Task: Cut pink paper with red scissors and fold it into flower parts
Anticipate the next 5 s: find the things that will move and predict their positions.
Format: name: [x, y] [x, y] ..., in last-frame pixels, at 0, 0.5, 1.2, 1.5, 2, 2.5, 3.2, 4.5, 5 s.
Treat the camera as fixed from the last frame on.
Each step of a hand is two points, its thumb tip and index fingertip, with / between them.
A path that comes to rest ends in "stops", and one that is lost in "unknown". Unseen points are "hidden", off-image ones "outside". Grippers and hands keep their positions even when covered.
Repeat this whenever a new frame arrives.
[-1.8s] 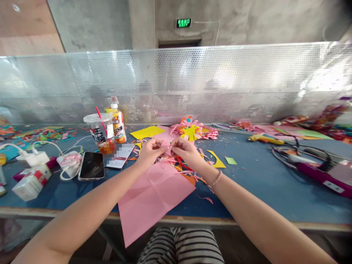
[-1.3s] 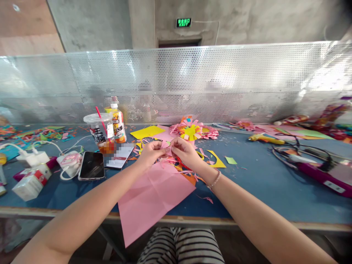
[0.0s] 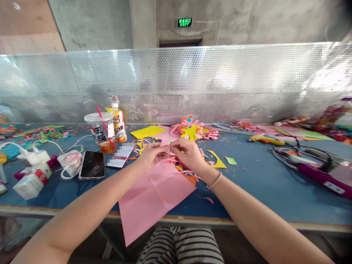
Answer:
right hand: [173, 148]/[170, 148] [173, 150]/[167, 148] [176, 152]/[165, 148] [176, 150]/[167, 148] [171, 147]/[174, 154] [172, 146]/[175, 155] [172, 145]/[174, 155] [175, 148]/[174, 152] [172, 149]/[168, 148]

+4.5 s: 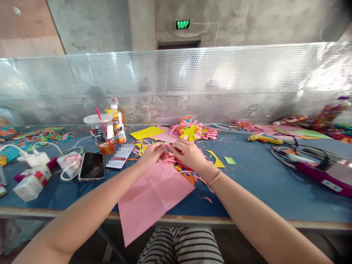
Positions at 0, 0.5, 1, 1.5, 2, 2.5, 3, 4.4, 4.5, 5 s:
left hand: [168, 145]/[169, 150] [168, 148]/[168, 148] [169, 149]/[170, 149] [168, 150]/[170, 150] [167, 150]/[169, 149] [170, 155]/[171, 153] stops
right hand: [173, 148]/[172, 152] [170, 150]/[167, 148] [167, 148]/[167, 148] [166, 149]/[166, 149] [167, 151]/[166, 149] [166, 152]/[169, 150] [169, 150]/[169, 147] [175, 150]/[168, 154] [174, 147]/[168, 149] [169, 150]/[172, 156]

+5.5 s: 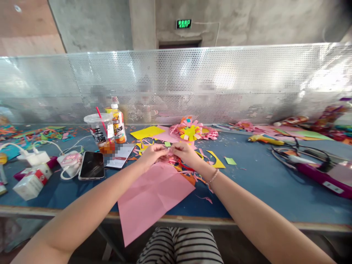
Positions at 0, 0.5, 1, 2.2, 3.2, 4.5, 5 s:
small folded pink paper piece: [169, 151] [167, 150] [167, 150] [167, 149] [167, 147] [162, 151] [161, 152]
left hand: [171, 151]/[171, 152] [170, 151]/[168, 153] [168, 149]/[166, 153] [168, 146]/[165, 150] [167, 148]/[168, 144] [158, 149]/[158, 152] [154, 152]/[156, 151]
right hand: [169, 149]/[172, 155] [169, 149]/[173, 155] [168, 148]/[171, 154] [170, 146]/[176, 154] [174, 148]/[173, 144] [173, 154]/[172, 153] [177, 157]/[178, 153]

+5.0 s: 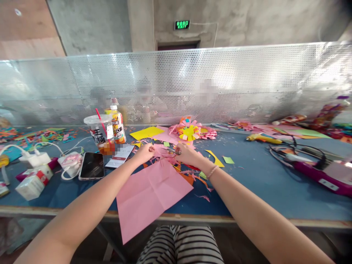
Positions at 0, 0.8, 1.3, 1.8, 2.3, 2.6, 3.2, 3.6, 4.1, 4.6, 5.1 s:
pink paper square: hidden hidden hidden hidden hidden [158, 137] [166, 143] [167, 152] [162, 145] [162, 138] [166, 148]
red scissors: [175, 153] [198, 147] [196, 155] [194, 159] [196, 164] [195, 164] [202, 161] [202, 161] [202, 161] hidden hidden
left hand: [153, 152]/[155, 151] [150, 156]/[154, 150] [148, 152]/[152, 148] [153, 154]/[157, 147] [154, 151]/[154, 153] [149, 142]/[151, 142] [155, 146]/[158, 148] [155, 148]/[158, 151] [150, 143]/[152, 147] [153, 142]/[155, 141] [161, 147]/[159, 144]
right hand: [176, 157]/[176, 152] [194, 145]/[195, 140] [187, 152]/[188, 149] [188, 155]/[187, 153] [187, 156]/[187, 153] [184, 151]/[184, 150] [174, 145]/[174, 143] [176, 146]/[174, 148] [180, 144]/[177, 146] [170, 139]/[170, 139] [173, 146]/[174, 137]

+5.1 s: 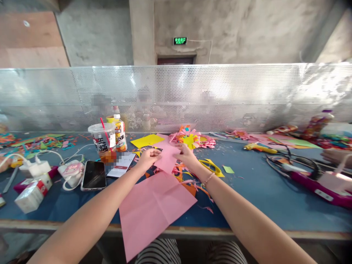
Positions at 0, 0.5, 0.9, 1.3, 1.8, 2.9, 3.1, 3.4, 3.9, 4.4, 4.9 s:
pink paper square: [167, 157] [168, 158] [166, 160] [164, 161] [163, 161] [170, 170] [171, 171] [170, 167] [167, 166] [165, 164] [164, 162]
left hand: [163, 156]/[160, 153] [162, 151]/[162, 153] [162, 150]/[163, 153] [158, 150]/[161, 151] [160, 149]/[161, 150] [168, 159]/[169, 162] [170, 161]/[170, 162] [171, 165]/[170, 161] [167, 158]/[166, 159] [165, 157]/[163, 157] [165, 156]/[163, 154]
right hand: [174, 154]/[174, 146] [172, 151]/[170, 150] [170, 156]/[161, 153] [168, 161]/[157, 159] [166, 162]/[158, 159] [167, 154]/[166, 154] [167, 155]/[165, 155] [169, 152]/[167, 151] [172, 149]/[171, 149] [171, 151]/[175, 151] [172, 150]/[174, 146]

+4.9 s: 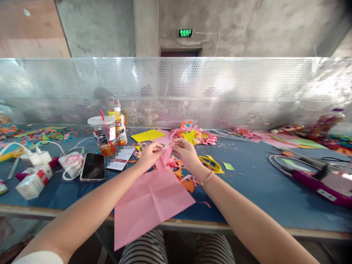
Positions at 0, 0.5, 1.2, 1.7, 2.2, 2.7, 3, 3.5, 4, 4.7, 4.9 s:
left hand: [165, 150]/[164, 149] [165, 150]/[164, 149] [163, 148]/[164, 148] [163, 148]/[164, 147] [163, 148]/[165, 148] [163, 149]/[165, 148] [163, 148]/[165, 147] stops
right hand: [172, 145]/[175, 142] [172, 145]/[176, 143] [173, 145]/[175, 143] [173, 144]/[176, 144] [173, 144]/[176, 145] [172, 143]/[174, 146] [172, 144]/[174, 147] [166, 148]/[166, 152] [162, 155]/[163, 152] [161, 161]/[162, 158] [162, 155]/[164, 156]

